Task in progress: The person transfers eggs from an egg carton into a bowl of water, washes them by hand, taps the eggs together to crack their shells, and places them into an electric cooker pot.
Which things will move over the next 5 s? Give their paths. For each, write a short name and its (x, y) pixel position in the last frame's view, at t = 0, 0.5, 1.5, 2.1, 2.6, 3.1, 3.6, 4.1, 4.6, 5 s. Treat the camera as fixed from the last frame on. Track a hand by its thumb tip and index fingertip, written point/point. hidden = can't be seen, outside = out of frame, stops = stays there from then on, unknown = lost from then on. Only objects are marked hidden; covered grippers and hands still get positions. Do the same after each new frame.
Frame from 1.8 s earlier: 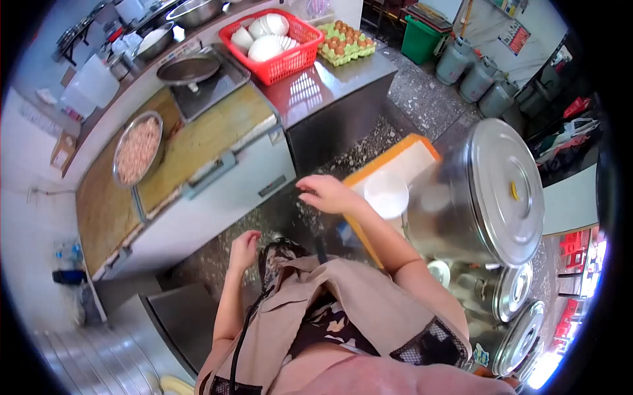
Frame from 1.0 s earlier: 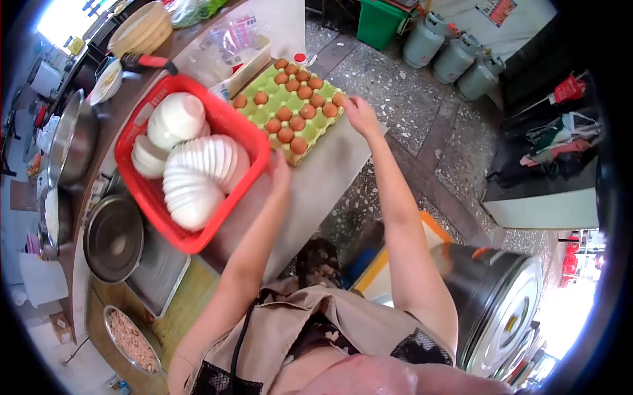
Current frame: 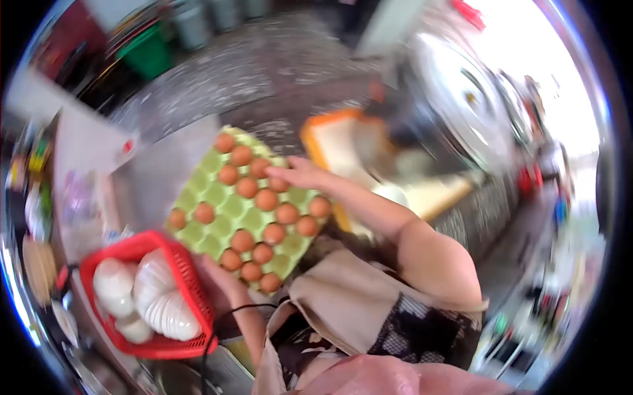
green egg tray: (247, 209) (249, 262) (258, 224) (237, 187) (240, 179) stops
green egg tray: hidden hidden hidden (261, 205) hidden hidden hidden (275, 198) stops
brown egg: (270, 282) (270, 282) (270, 282) (270, 282) (240, 252) (230, 250) (263, 251) hidden hidden hidden
brown egg: (274, 233) (274, 233) (274, 233) (274, 233) (249, 223) (263, 223) (332, 194) (381, 173) (394, 162) hidden
brown egg: (308, 226) (308, 226) (308, 226) (308, 226) (308, 226) (308, 226) (274, 230) (304, 206) (378, 154) (377, 157)
brown egg: (319, 207) (319, 207) (319, 207) (319, 207) (319, 207) (319, 207) (281, 203) (367, 158) (390, 152) (391, 151)
left hand: (204, 254)/(209, 242) (194, 239)/(211, 236) (202, 222)/(219, 212) (195, 212)/(197, 211) (235, 239)/(221, 234) (224, 239)/(219, 235) (260, 221)/(249, 214) (269, 214)/(266, 198) (379, 155)/(374, 154) (378, 158)/(373, 157)
right hand: (269, 173)/(284, 167) (301, 251)/(306, 256) (299, 227)/(300, 218) (264, 163)/(267, 165) (251, 206)/(244, 201) (259, 185)/(255, 187) (287, 202)/(279, 188) (375, 163)/(363, 151) (387, 151)/(391, 149) (386, 154)/(391, 145)

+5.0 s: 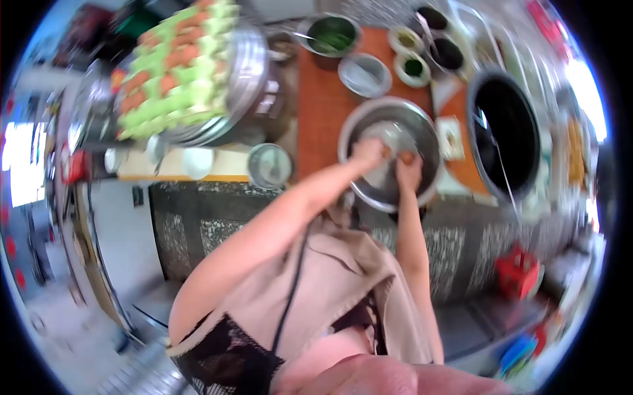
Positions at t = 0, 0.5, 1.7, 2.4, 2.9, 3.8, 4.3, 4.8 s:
brown egg: (168, 85) (168, 85) hidden (393, 181) hidden hidden hidden hidden
brown egg: (168, 64) (168, 64) (168, 64) (384, 158) hidden hidden hidden hidden
brown egg: (105, 109) (105, 109) (130, 84) (328, 156) (379, 161) hidden hidden hidden
brown egg: (114, 119) (114, 119) (114, 119) hidden hidden (114, 113) (82, 124) hidden
brown egg: (118, 97) (118, 97) hidden hidden hidden (116, 94) (123, 91) (159, 21)
left hand: (383, 154)/(378, 148) (264, 146)/(264, 138) (134, 86)/(136, 68) (320, 168)/(331, 143) (367, 178)/(368, 175) (125, 119)/(120, 103) (84, 118)/(93, 103) (135, 113)/(136, 92)
right hand: (398, 156)/(413, 151) (318, 117)/(319, 110) (167, 76)/(161, 55) (379, 161)/(386, 149) (384, 185)/(384, 181) (124, 95)/(119, 85) (126, 88)/(130, 73) (152, 3)/(157, 9)

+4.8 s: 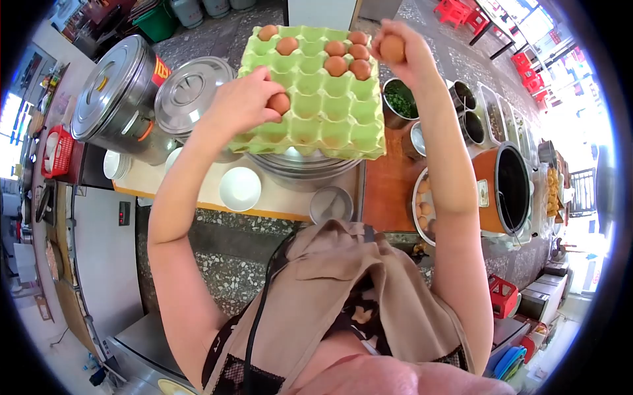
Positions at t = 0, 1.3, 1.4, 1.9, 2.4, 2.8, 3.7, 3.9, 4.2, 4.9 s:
brown egg: (287, 45) (287, 45) (287, 45) (287, 45) (287, 45) (287, 45) (287, 45) (287, 45) (287, 45) (296, 26)
brown egg: (336, 66) (336, 66) (336, 66) (327, 47) (315, 24) hidden hidden hidden hidden hidden
brown egg: (359, 52) (359, 52) (359, 52) (359, 52) (388, 37) hidden hidden hidden hidden hidden
brown egg: (358, 39) (358, 39) (358, 39) (358, 39) (358, 39) (356, 37) (437, 229) hidden hidden hidden
left hand: (273, 118)/(280, 92) (422, 226)/(422, 224) (424, 226)/(424, 223) (368, 91)/(376, 68) (312, 14)/(322, 23) (333, 61)/(334, 45) (425, 222)/(426, 218) (423, 226)/(421, 221) (424, 164)/(427, 155) (257, 31)/(264, 20)
right hand: (386, 23)/(371, 27) (434, 233)/(434, 226) (434, 233)/(432, 226) (406, 101)/(402, 86) (392, 24)/(382, 22) (360, 50)/(359, 34) (439, 235)/(438, 227) (435, 234)/(433, 227) (437, 146)/(435, 141) (301, 24)/(300, 16)

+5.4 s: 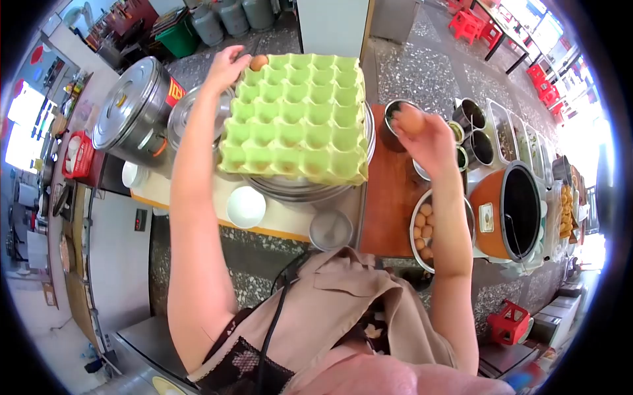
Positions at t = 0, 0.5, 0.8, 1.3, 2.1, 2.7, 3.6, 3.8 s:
green egg tray: (295, 117) (293, 111) (208, 99) (186, 113) (191, 120) stops
brown egg: (408, 121) (459, 203) (453, 230) hidden hidden hidden hidden hidden
brown egg: hidden hidden (254, 150) (254, 150) (254, 150) (254, 151) (252, 138) (251, 134)
brown egg: hidden hidden (277, 152) (277, 152) (277, 152) (277, 152) (280, 152) (272, 134)
dark brown egg: hidden hidden (353, 135) (353, 135) (353, 135) (353, 135) (373, 129) hidden
left hand: (249, 56)/(242, 47) (230, 100)/(224, 96) (155, 102)/(159, 95) (156, 151)/(157, 156) (187, 142)/(166, 157) (254, 168)/(259, 142) (274, 168)/(284, 140) (276, 145)/(272, 124)
right hand: (428, 115)/(405, 107) (470, 203)/(457, 191) (445, 235)/(449, 232) (432, 238)/(438, 234) (431, 240)/(436, 238) (430, 236)/(436, 230) (364, 115)/(355, 116) (335, 143)/(338, 131)

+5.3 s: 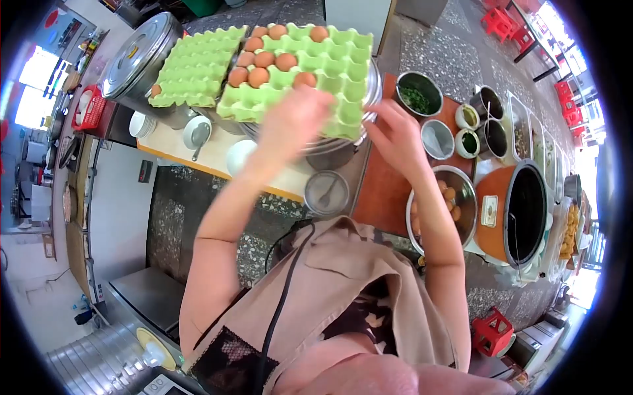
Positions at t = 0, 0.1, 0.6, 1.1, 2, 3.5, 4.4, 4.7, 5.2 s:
brown egg: (305, 81) (305, 81) (321, 49) hidden hidden hidden hidden hidden hidden
brown egg: (258, 77) (259, 75) (250, 56) hidden hidden hidden hidden hidden hidden
brown egg: (277, 32) (277, 32) (277, 32) (277, 32) (277, 32) (265, 34) (459, 210) hidden hidden
left hand: (326, 115)/(330, 102) (252, 77)/(262, 56) (238, 63)/(238, 49) (258, 66)/(265, 55) (425, 225)/(428, 220) (256, 47)/(242, 48) (434, 221)/(436, 210) (440, 213)/(439, 210) (254, 99)/(253, 88)
right hand: (368, 127)/(369, 111) (323, 90)/(323, 73) (317, 25)/(306, 35) (285, 62)/(288, 45) (436, 236)/(441, 224) (268, 32)/(274, 22) (458, 210)/(462, 209) (448, 217)/(455, 210) (313, 67)/(314, 55)

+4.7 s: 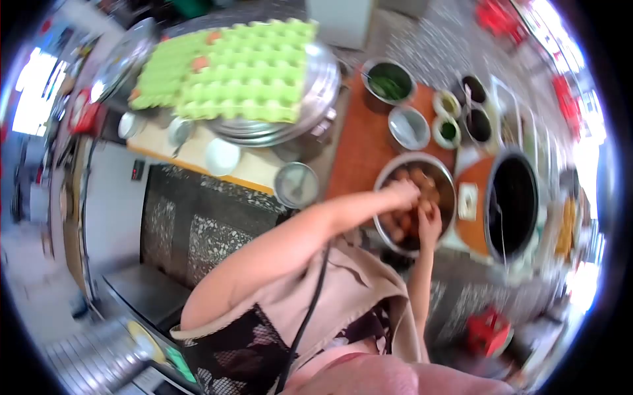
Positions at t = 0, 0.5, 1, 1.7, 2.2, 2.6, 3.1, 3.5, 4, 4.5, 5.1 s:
brown egg: (200, 63) (200, 63) (198, 64) (224, 69) (409, 189) (399, 192) hidden hidden hidden hidden hidden
brown egg: (214, 38) (214, 38) (210, 37) (286, 58) (424, 200) (438, 218) hidden hidden hidden hidden hidden
left hand: (410, 203)/(410, 200) (197, 96)/(196, 86) (194, 73)/(197, 54) (204, 70)/(229, 47) (409, 158)/(424, 180) (408, 197)/(407, 188) (404, 201)/(412, 185) (402, 196)/(408, 183) (435, 209)/(428, 207) (427, 205)/(423, 198) (410, 186)/(410, 184)
right hand: (421, 208)/(429, 200) (244, 61)/(247, 49) (209, 42)/(211, 33) (304, 52)/(284, 39) (458, 198)/(434, 182) (432, 216)/(434, 209) (413, 217)/(421, 213) (409, 207)/(419, 200) (424, 200)/(410, 212) (420, 198)/(411, 211) (421, 216)/(429, 209)

